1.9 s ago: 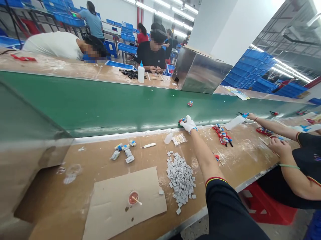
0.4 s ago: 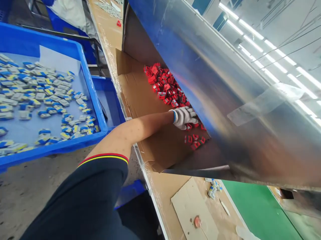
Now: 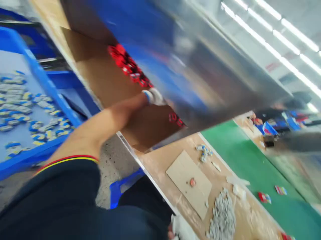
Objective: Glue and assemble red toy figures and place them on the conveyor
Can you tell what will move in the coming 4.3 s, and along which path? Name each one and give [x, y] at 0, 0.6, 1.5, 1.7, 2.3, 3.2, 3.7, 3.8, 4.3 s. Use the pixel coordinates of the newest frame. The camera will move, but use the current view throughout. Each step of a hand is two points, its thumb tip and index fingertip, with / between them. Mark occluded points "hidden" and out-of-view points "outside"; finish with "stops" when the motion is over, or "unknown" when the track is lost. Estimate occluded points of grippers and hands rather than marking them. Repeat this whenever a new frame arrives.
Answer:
red toy torso with blue windows: hidden hidden [193, 166] [209, 164] [203, 165] [197, 165] [195, 164] stops

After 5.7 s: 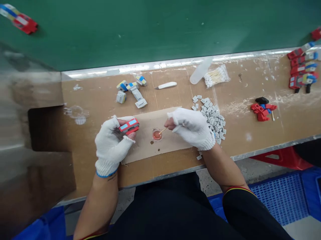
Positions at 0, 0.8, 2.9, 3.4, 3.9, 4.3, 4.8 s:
red toy torso with blue windows: [129, 127] [148, 141] [150, 141] [139, 136] [119, 131] [125, 127] [124, 125]
cotton swab glue applicator: [163, 131] [160, 146] hidden [166, 138] [162, 136] stops
left hand: [135, 131]/[126, 123] [154, 144]/[153, 139] [152, 146]/[153, 139] [145, 141]/[136, 134] [133, 137]/[112, 129] [134, 132]/[119, 124] [128, 128]/[119, 120]
right hand: [166, 124]/[167, 132] [162, 144]/[173, 154] unknown

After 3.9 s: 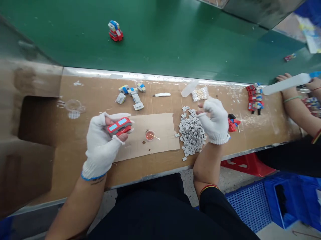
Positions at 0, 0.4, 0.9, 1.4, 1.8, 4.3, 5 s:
red toy torso with blue windows: [119, 127] [124, 125] [123, 122] [140, 134] [145, 135] [142, 149] [143, 153]
small grey plastic plate: hidden hidden hidden [157, 145] [149, 142] [144, 154] [145, 149]
left hand: [132, 133]/[113, 124] [132, 130]/[118, 121] [128, 125]/[117, 118] [146, 140]/[138, 126] [152, 147]/[145, 130] [145, 157]/[145, 143] [149, 163]/[144, 153]
right hand: [193, 113]/[191, 112] [183, 116]/[182, 119] [184, 116]/[183, 118] [155, 140]/[155, 147] [146, 140]/[159, 144] [144, 152]/[140, 141] [144, 153]/[142, 156]

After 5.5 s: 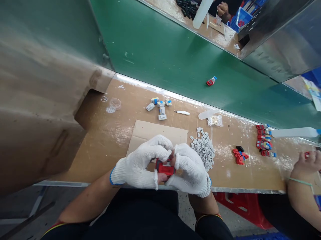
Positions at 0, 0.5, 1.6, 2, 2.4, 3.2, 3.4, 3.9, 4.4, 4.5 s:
red toy torso with blue windows: [166, 168] [165, 169] [168, 168] [167, 166] [167, 167] [168, 168] [168, 166] [168, 167] [170, 158] [169, 157]
right hand: [161, 177]/[166, 170] [162, 170]/[167, 175] [162, 174]/[172, 173] [163, 174]/[168, 167] [161, 168]/[162, 174] [152, 180]/[159, 177] [151, 176]/[157, 176] [159, 170]/[158, 174] [171, 165]/[164, 169] [169, 162]/[163, 167]

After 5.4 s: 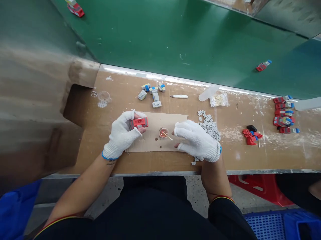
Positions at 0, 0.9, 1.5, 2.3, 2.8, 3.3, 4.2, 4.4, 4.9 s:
red toy torso with blue windows: [139, 123] [145, 124] [153, 133] [158, 138] [158, 139] [157, 140] [155, 138] stops
small grey plastic plate: hidden hidden [154, 129] [160, 135] [160, 135] [159, 136] [158, 133] stops
left hand: [147, 128]/[139, 119] [149, 130]/[147, 122] [157, 139]/[149, 133] [160, 143]/[156, 141] [160, 144]/[156, 142] [160, 144]/[158, 138] [158, 141]/[157, 135] stops
right hand: [176, 138]/[174, 140] [163, 134]/[164, 138] [177, 130]/[187, 136] [164, 135]/[178, 143] [164, 135]/[178, 143] [163, 134]/[178, 146] [163, 133]/[178, 144] [166, 133]/[179, 144] [166, 134]/[180, 145]

